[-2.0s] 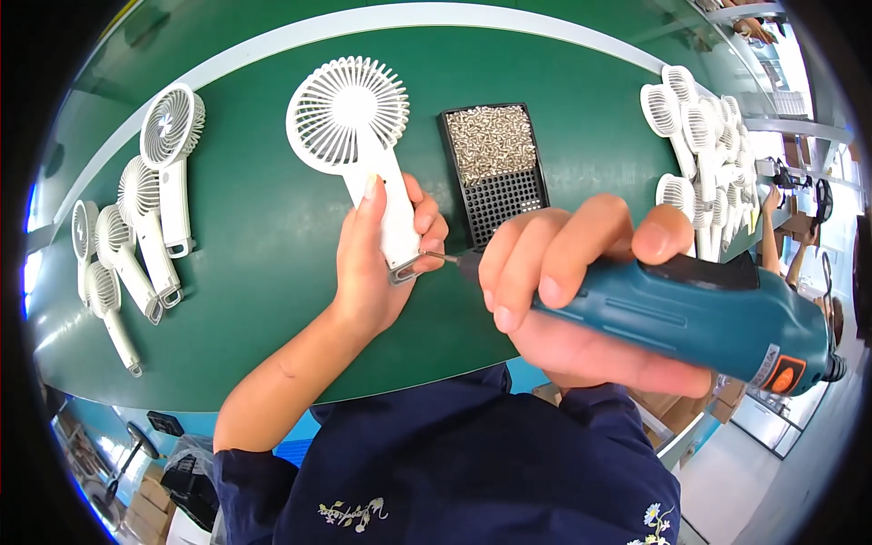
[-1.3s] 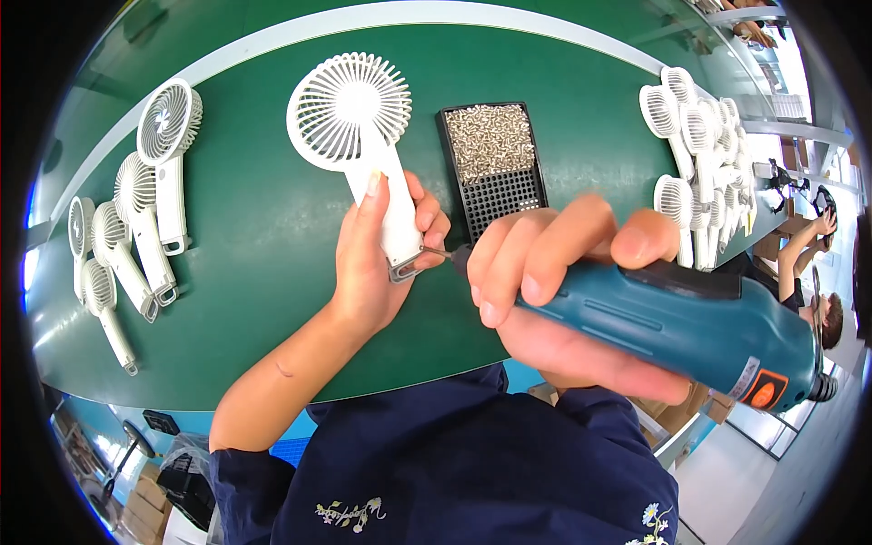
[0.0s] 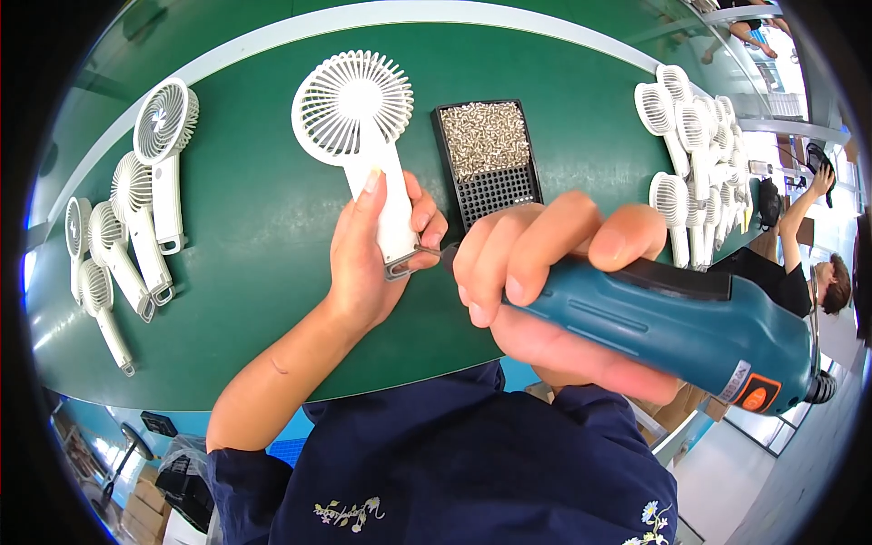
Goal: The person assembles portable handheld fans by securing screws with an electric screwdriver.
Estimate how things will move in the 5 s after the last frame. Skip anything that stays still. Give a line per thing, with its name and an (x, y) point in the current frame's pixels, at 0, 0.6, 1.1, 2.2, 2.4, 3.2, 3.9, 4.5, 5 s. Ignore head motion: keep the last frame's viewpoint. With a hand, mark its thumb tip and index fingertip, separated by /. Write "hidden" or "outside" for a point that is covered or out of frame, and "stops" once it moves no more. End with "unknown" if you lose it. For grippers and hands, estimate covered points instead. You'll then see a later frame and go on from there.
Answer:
teal electric screwdriver: (654, 316) (668, 243) (658, 209) (664, 221) (663, 220) (652, 308) (636, 336) (649, 318) (645, 303)
right hand: (650, 424)/(614, 246) (711, 319)/(697, 174) (695, 283)/(660, 140) (734, 268)/(696, 166) (723, 270)/(699, 165) (693, 382)/(687, 244) (649, 422)/(627, 285) (684, 396)/(692, 264) (680, 380)/(661, 230)

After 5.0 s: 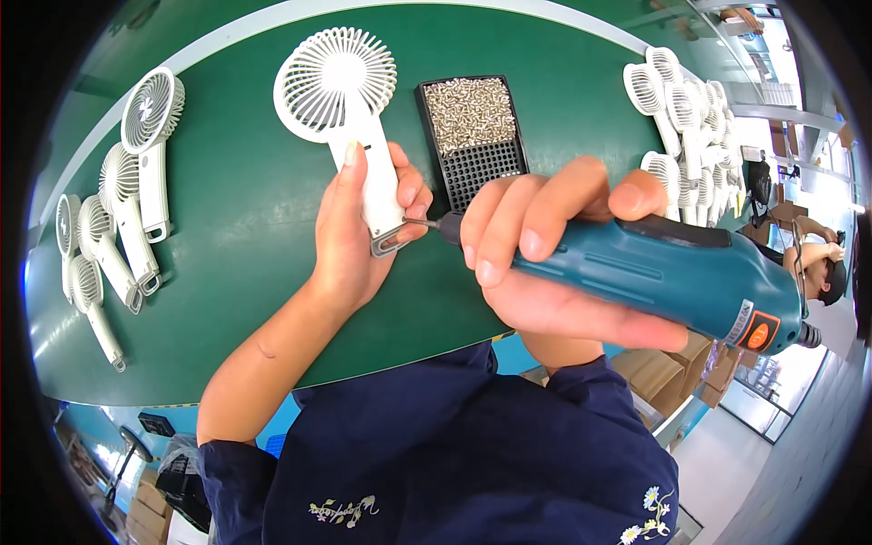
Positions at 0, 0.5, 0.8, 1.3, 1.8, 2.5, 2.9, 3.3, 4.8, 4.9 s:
teal electric screwdriver: (640, 270) (637, 272) (637, 262) (561, 195) (448, 235) (432, 261) (445, 291) (441, 292) (523, 438) (525, 438)
white handheld fan: (353, 128) (328, 129) (311, 131) (280, 134) (260, 178) (255, 216) (263, 229) (257, 235) (243, 361) (244, 369)
right hand: (681, 355)/(653, 189) (667, 362)/(626, 208) (658, 364)/(628, 203) (470, 249)/(472, 183) (359, 281)/(372, 258) (353, 300)/(361, 296) (360, 329)/(372, 317) (388, 359)/(379, 347) (381, 404)/(420, 367) (379, 407)/(421, 370)

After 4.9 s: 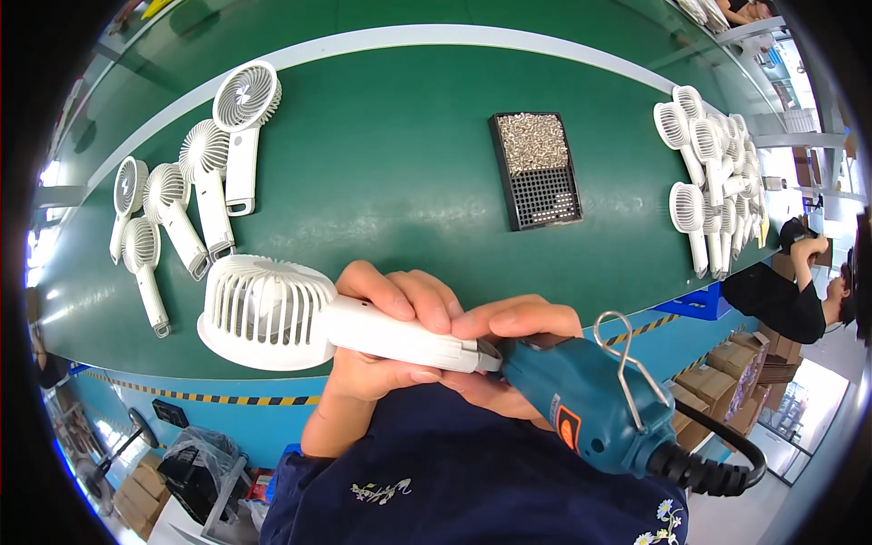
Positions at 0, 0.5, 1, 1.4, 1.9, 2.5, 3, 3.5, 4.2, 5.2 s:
teal electric screwdriver: (582, 398) (546, 342) (520, 301) (684, 319) (757, 283) (761, 279) (763, 275) (776, 348) (684, 206) (685, 193)
white handheld fan: (334, 323) (339, 311) (427, 307) (685, 247) (759, 265) hidden hidden hidden hidden hidden
white handheld fan: (244, 129) (244, 129) (244, 129) (244, 129) (244, 129) (244, 129) (244, 129) (272, 118) (430, 126) (449, 139)
left hand: (439, 380)/(398, 306) (436, 357)/(404, 292) (485, 359)/(496, 273) (488, 328)/(504, 281) (467, 346)/(506, 300) (480, 340)/(532, 290) (438, 268)/(438, 238) (278, 169)/(255, 126) (432, 156)/(457, 146) (503, 231)/(489, 190)
right hand: (449, 378)/(504, 326) (445, 344)/(496, 306) (482, 353)/(485, 305) (674, 311)/(672, 294) (748, 271)/(745, 286) (733, 259)/(729, 270) (755, 260)/(741, 266) (786, 373)/(796, 321) (703, 263)/(660, 145) (737, 227)/(696, 134)

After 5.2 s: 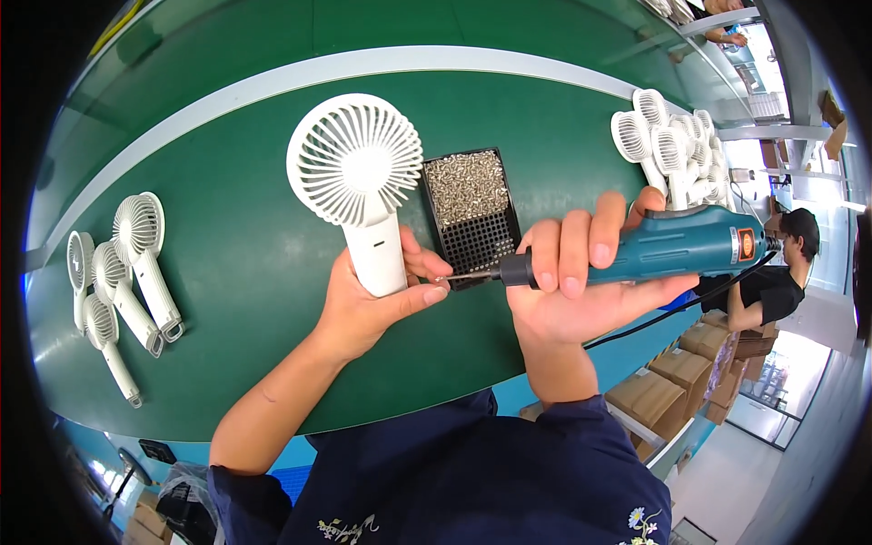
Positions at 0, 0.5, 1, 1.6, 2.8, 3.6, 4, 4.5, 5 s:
teal electric screwdriver: (640, 251) (626, 239) (620, 234) (627, 257) (568, 367) (597, 320) (627, 306) (624, 253) (620, 247)
white handheld fan: (367, 204) (359, 211) (367, 212) (346, 209) (330, 207) (333, 204) (329, 208) stops
left hand: (437, 293)/(418, 249) (435, 290)/(413, 248) (442, 290)/(425, 246) (397, 241)/(411, 235) (330, 214)/(393, 226) (333, 214)/(388, 230) (363, 222)/(396, 233) (418, 265)/(406, 236) (418, 271)/(403, 230)
right hand: (700, 282)/(660, 185) (685, 268)/(640, 182) (683, 260)/(631, 178) (691, 296)/(645, 197) (614, 424)/(529, 287) (646, 396)/(600, 240) (673, 373)/(661, 232) (686, 295)/(647, 202) (676, 286)/(630, 203)

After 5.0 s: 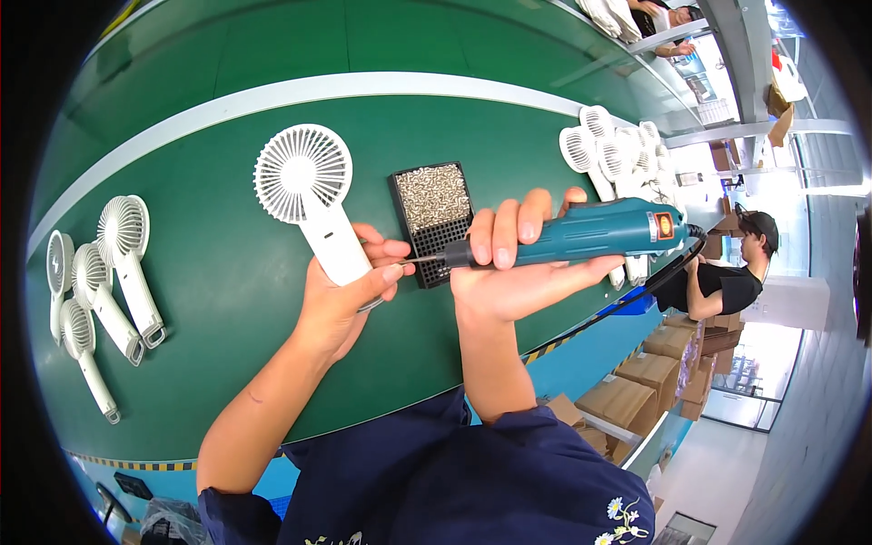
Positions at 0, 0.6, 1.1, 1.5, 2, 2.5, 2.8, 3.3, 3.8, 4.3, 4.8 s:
teal electric screwdriver: (572, 234) (578, 246) (578, 240) (576, 262) (557, 279) (556, 301) (605, 309) (408, 313) (451, 341) (453, 361) (430, 352)
white handheld fan: (320, 211) (328, 214) (328, 215) (313, 210) (314, 209) (315, 207) (316, 206) (283, 255) (304, 273) (277, 298) (273, 297)
left hand: (394, 270)/(379, 235) (404, 278)/(391, 236) (404, 278)/(388, 240) (344, 228)/(368, 237) unknown
right hand: (626, 263)/(577, 195) (632, 270)/(593, 203) (631, 261)/(591, 198) (630, 296)/(590, 211) (606, 330)/(564, 221) (587, 362)/(537, 235) (629, 364)/(585, 248) (346, 363)/(351, 332) (366, 370)/(374, 361) (371, 404)/(380, 392) (368, 389)/(371, 389)

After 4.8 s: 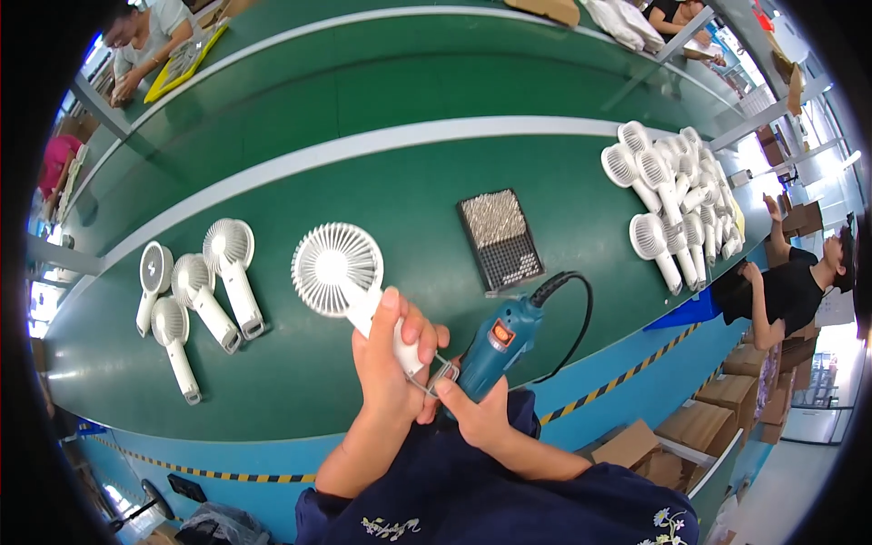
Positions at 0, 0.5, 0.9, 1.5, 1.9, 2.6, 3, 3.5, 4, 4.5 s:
teal electric screwdriver: (493, 352) (497, 346) (491, 346) (501, 350) (496, 351) (715, 283) (711, 254) (704, 256) (707, 264) (732, 270)
white handheld fan: (364, 302) (379, 318) (387, 306) (402, 297) (397, 300) (695, 222) (690, 210) (685, 222) (685, 222) hidden
left hand: (388, 292)/(403, 316) (404, 306)/(417, 326) (396, 294)/(413, 312) (421, 294)/(433, 313) (416, 293)/(428, 314) (443, 343)/(453, 332) (436, 334)/(446, 324) (438, 334)/(449, 326) (439, 333)/(452, 328) (371, 534)/(624, 528)
right hand: (439, 383)/(442, 384) (445, 375)/(444, 376) (438, 370)/(437, 374) (444, 380)/(450, 359) (441, 376)/(442, 367) (699, 269)/(689, 275) (699, 244)/(697, 249) (690, 250)/(686, 255) (692, 256)/(691, 263) (712, 254)/(711, 264)

